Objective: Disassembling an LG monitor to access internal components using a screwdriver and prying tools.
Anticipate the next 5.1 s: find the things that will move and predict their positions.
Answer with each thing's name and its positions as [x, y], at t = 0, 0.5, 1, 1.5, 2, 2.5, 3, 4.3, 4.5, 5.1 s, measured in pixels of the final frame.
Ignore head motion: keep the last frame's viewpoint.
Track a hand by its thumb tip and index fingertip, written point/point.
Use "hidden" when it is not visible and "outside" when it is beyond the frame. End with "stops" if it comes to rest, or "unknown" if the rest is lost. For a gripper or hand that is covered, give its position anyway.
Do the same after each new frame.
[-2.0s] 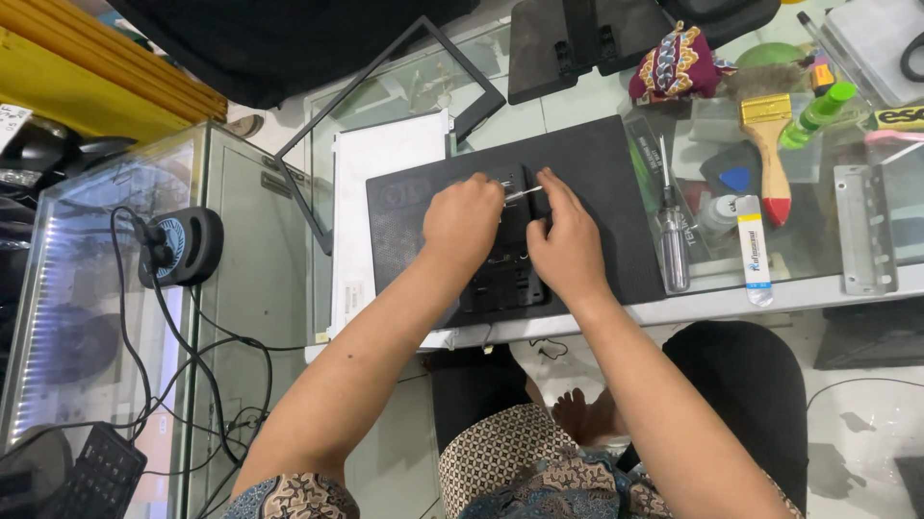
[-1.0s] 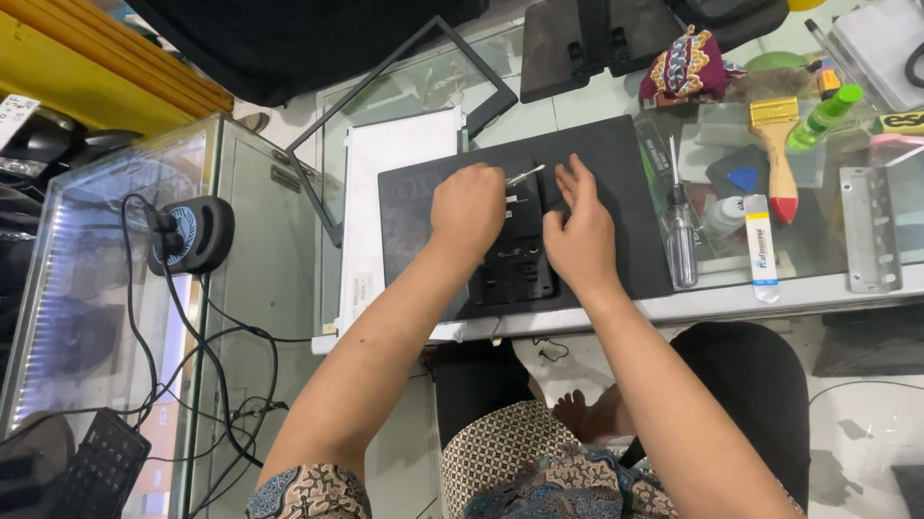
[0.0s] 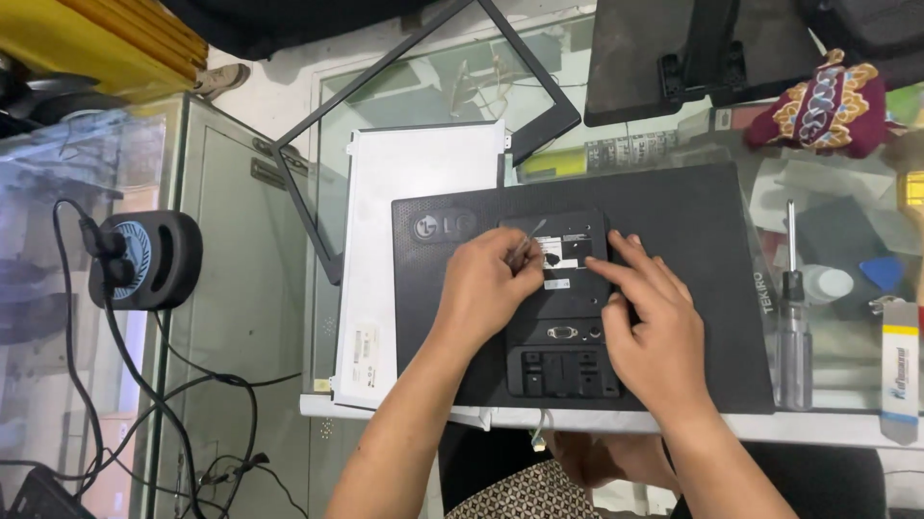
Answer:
small clear tester screwdriver: [523, 251] [511, 247] [468, 282] [455, 282] [433, 276] [424, 282] [452, 276] [447, 274] stops
left hand: [539, 264]/[532, 261] [535, 259]/[529, 250] [514, 276]/[505, 224] [509, 280]/[504, 229] [488, 273]/[501, 236] [488, 273]/[494, 233] [513, 277]/[502, 229] [504, 281]/[501, 233] [485, 286]/[477, 221] [483, 290]/[479, 229]
right hand: [620, 298]/[587, 263] [613, 298]/[583, 262] [550, 262]/[552, 256] [554, 260]/[547, 253] [557, 262]/[559, 257] [554, 263]/[555, 259] [593, 258]/[587, 254] [536, 297]/[541, 258] [521, 308]/[530, 259] [539, 295]/[539, 260]

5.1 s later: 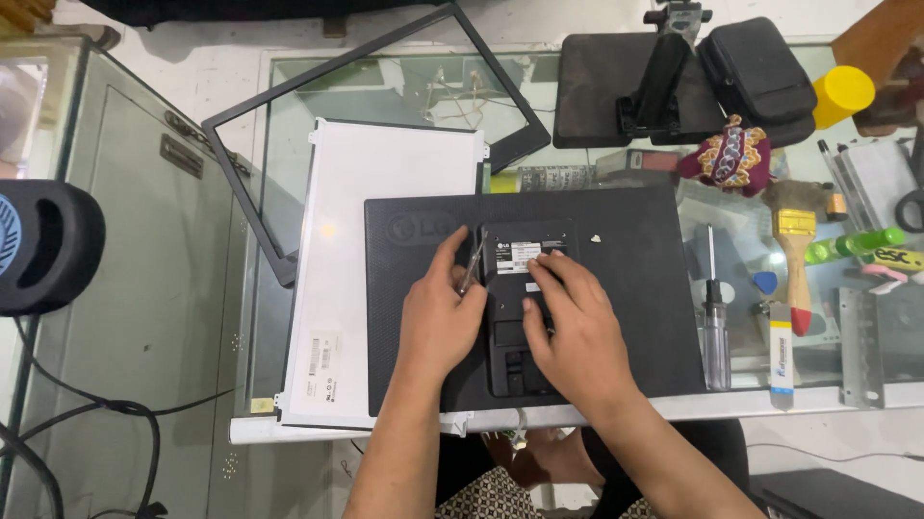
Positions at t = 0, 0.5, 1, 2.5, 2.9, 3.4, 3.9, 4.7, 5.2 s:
black LG monitor back cover: [528, 298] [528, 298] [528, 298] [528, 298] [528, 297] [545, 286] [874, 184] [403, 278] [361, 258]
small clear tester screwdriver: [472, 268] [477, 270] [467, 266] [917, 359] outside stops
left hand: [473, 293]/[465, 232] [473, 288]/[469, 238] [473, 275]/[469, 246] outside/[570, 505] [418, 380]/[352, 345] [384, 409]/[376, 330] outside/[586, 395] [332, 463]/[319, 424] [295, 397]/[292, 416]
right hand: [527, 298]/[528, 264] [595, 248]/[588, 238] [744, 204]/[743, 196] [913, 383]/[921, 366] [582, 456]/[594, 392] [611, 427]/[654, 382] [822, 378]/[843, 348] [686, 505]/[648, 421] [660, 500]/[634, 467]

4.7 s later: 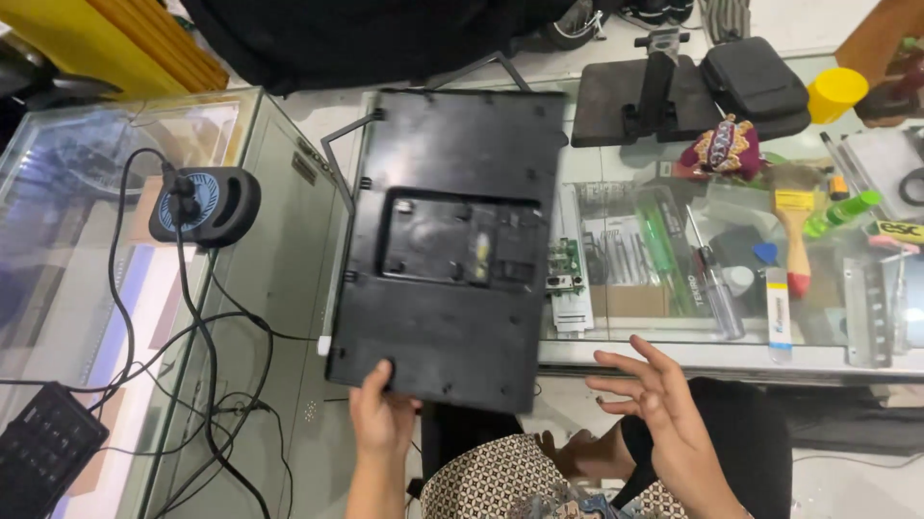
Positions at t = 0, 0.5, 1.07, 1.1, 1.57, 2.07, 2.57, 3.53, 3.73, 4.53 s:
black LG monitor back cover: [449, 242] [419, 224] [377, 173] [364, 172] [305, 269] [299, 300] [236, 290] [408, 215] [368, 208] [491, 227]
white LCD panel: [410, 230] [410, 230] [410, 230] [410, 230] [457, 246] [425, 240] [536, 175] [522, 226] [493, 226] [417, 224]
left hand: [385, 366]/[379, 345] [364, 315]/[361, 330] [310, 313]/[320, 312] [295, 315]/[309, 322] [271, 429]/[245, 394] [260, 450]/[241, 426] [231, 462]/[202, 446] [375, 332]/[381, 331] [370, 351]/[377, 341] [369, 349]/[368, 343]
right hand: [651, 387]/[632, 337] [654, 422]/[634, 400] [548, 365]/[541, 344] [535, 345]/[532, 325] [498, 221]/[517, 213] [488, 209]/[493, 196] [611, 164]/[634, 142] [617, 228]/[604, 224] unknown

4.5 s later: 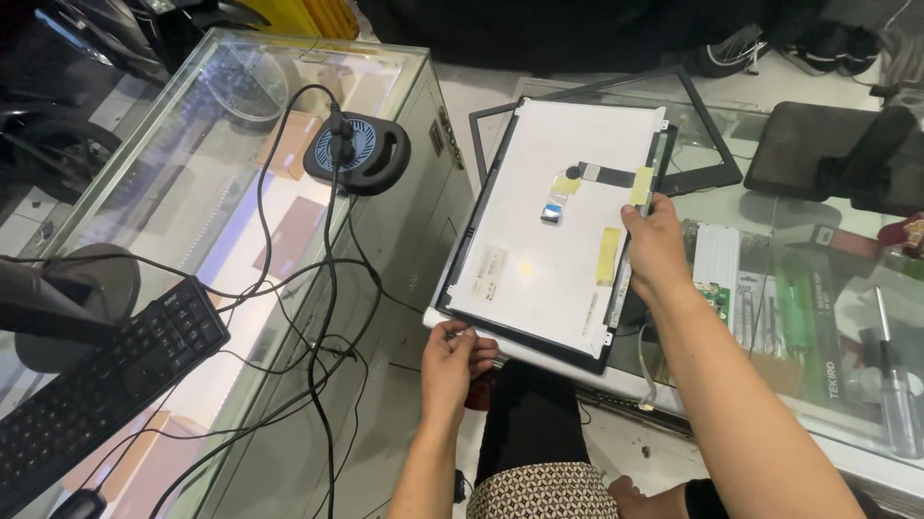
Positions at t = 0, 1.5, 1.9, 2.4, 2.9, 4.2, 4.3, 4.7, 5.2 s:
large clear-handled screwdriver: [892, 375] [892, 375] [892, 375] [892, 375] [892, 375] [892, 375] [896, 379] [828, 390] [696, 290]
left hand: [471, 332]/[468, 326] [686, 357]/[677, 322] [754, 352]/[696, 303] [764, 363]/[722, 314] [825, 432]/[818, 402] [729, 374]/[719, 321] [731, 372]/[722, 319] [828, 434]/[810, 352] [700, 284]/[712, 289]
right hand: [627, 205]/[636, 196] [795, 358]/[780, 344] [826, 363]/[811, 354] [837, 358]/[826, 359] [839, 357]/[824, 355] [919, 413]/outside [887, 405]/[917, 380] [838, 423]/[835, 393] [778, 366]/[793, 338]

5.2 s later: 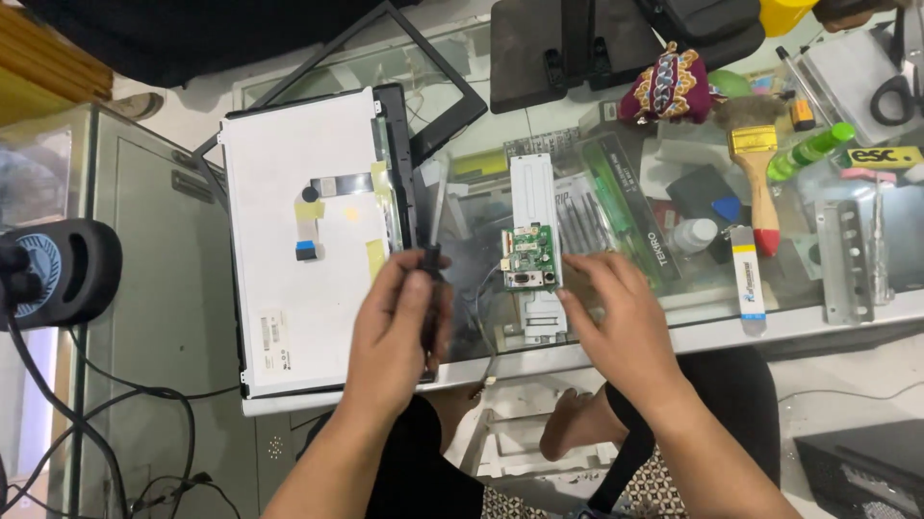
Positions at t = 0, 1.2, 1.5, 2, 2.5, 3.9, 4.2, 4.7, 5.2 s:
large clear-handled screwdriver: [432, 274] [383, 248] [385, 242] [385, 244] [408, 252] [384, 237] [377, 235] [404, 224] [399, 220]
green circuit board on metal bracket: [533, 251] [511, 245] [507, 249] [486, 257] [509, 249] [515, 255] [506, 262] stops
narrow button strip on a cable: [479, 386] [484, 391] [460, 282] [428, 327] [491, 392] [636, 365] [642, 329] [646, 245] [656, 244]
left hand: [417, 277]/[446, 265] [382, 258]/[396, 267] [378, 256]/[401, 260] [387, 258]/[404, 257] [417, 270]/[422, 253] [393, 266]/[377, 230] [387, 260]/[375, 224] [406, 266]/[389, 214] [383, 259]/[369, 235]
right hand: [561, 293]/[563, 259] [478, 408]/[481, 418] [460, 319]/[484, 321] [474, 321]/[488, 319] [526, 298]/[564, 241] [619, 369]/[636, 387] [669, 335]/[668, 308] [685, 249]/[642, 199] [702, 239]/[686, 203]

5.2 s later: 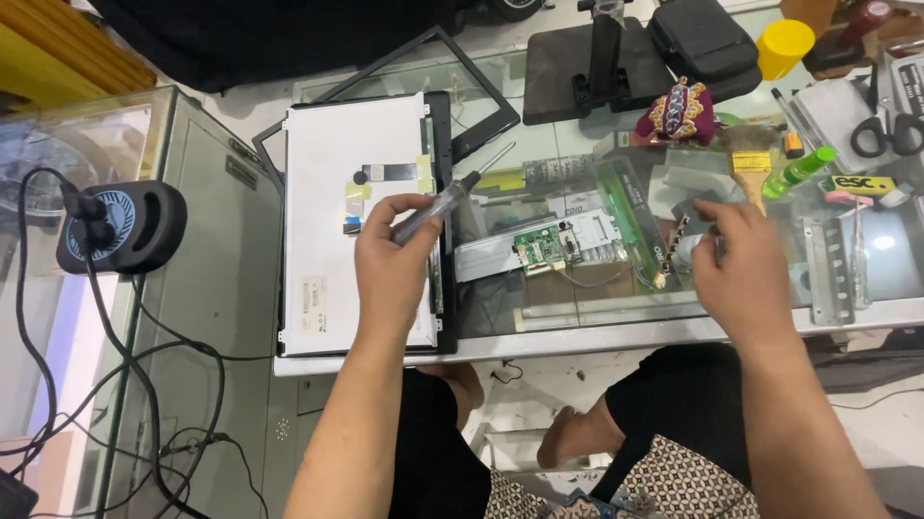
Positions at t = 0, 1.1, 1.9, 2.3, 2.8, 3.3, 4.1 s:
large clear-handled screwdriver: [450, 196] [529, 174] [548, 192] [543, 176] [529, 200] [533, 183] [523, 196]
green circuit board on metal bracket: [543, 245] [551, 243] [543, 259] [586, 228] [554, 240] [539, 246] [545, 245]
left hand: [434, 227]/[424, 206] [527, 179]/[542, 143] [532, 208]/[569, 168] [575, 192]/[533, 160] [574, 199]/[516, 188] [526, 196]/[550, 146] [560, 204]/[555, 183]
right hand: [706, 240]/[693, 208] [552, 245]/[546, 245] [538, 243]/[549, 249] [542, 252]/[540, 254] [539, 248]/[545, 243] [527, 241]/[508, 235] [532, 247]/[535, 243]

